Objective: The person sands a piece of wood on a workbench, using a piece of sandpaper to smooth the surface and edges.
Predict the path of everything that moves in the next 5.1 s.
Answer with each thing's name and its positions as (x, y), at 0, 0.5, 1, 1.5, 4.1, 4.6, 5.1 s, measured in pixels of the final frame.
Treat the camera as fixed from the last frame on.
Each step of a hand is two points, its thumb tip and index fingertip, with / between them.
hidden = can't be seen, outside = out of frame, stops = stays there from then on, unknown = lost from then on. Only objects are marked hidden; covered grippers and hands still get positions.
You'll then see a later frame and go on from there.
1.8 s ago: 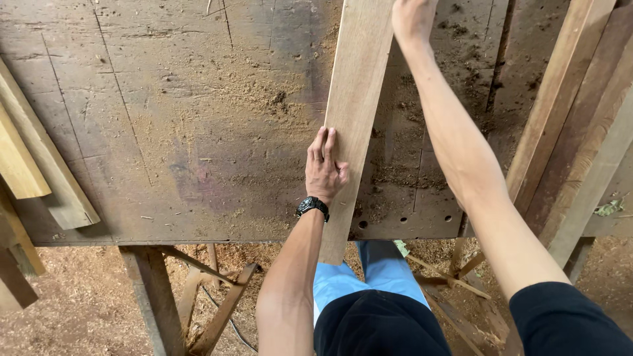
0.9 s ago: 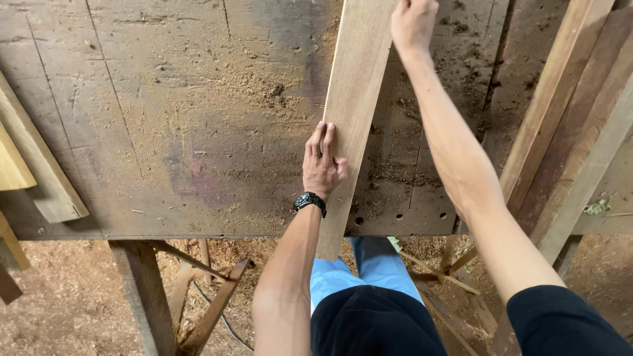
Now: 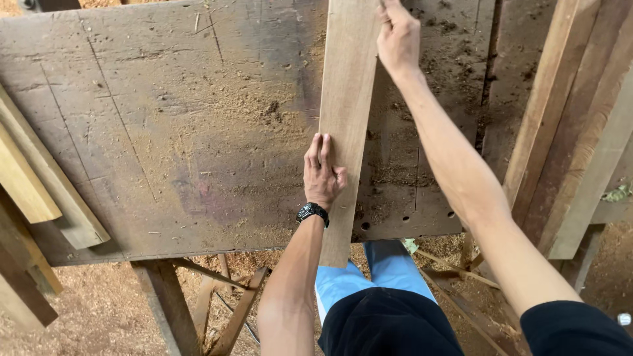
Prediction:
dark brown piece of sandpaper: (382, 5) (383, 12) (382, 13) (355, 13) hidden hidden (322, 33)
right hand: (384, 15)/outside (379, 26)/(374, 16) (379, 41)/(373, 31) (363, 34)/(356, 23) unknown

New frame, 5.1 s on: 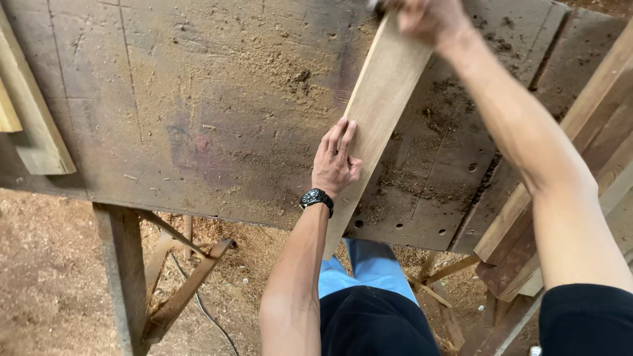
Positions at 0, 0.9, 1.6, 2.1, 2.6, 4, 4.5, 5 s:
dark brown piece of sandpaper: (378, 6) (367, 19) hidden hidden (355, 46) (367, 54) (369, 54) outside
right hand: (389, 13)/(386, 18) (381, 47)/(373, 49) (369, 44)/(361, 49) unknown

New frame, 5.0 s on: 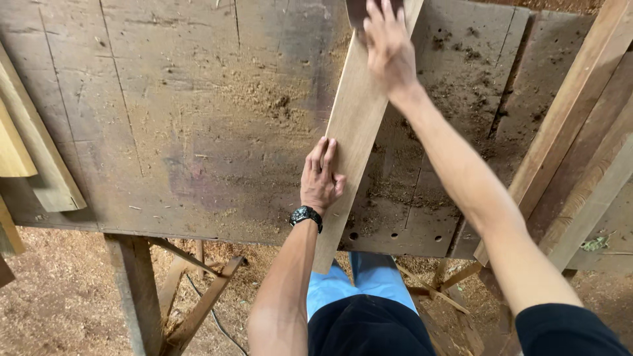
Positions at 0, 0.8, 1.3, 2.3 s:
dark brown piece of sandpaper: (368, 12) (365, 4) outside hidden
right hand: (377, 6)/(373, 27) outside/(370, 9) (376, 6)/(375, 11) outside/(383, 22)

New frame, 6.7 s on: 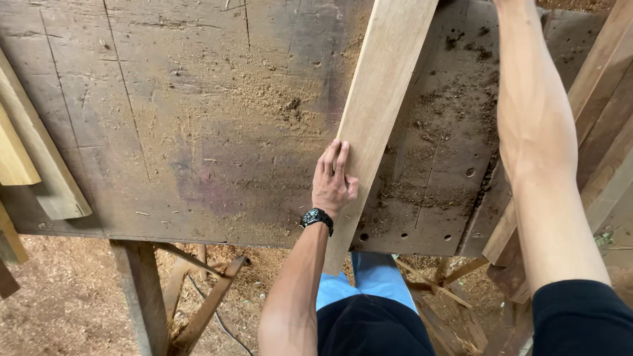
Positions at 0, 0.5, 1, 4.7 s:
left hand: (346, 176)/(344, 144) (350, 178)/(347, 145) (351, 178)/(348, 145) (360, 173)/(355, 140)

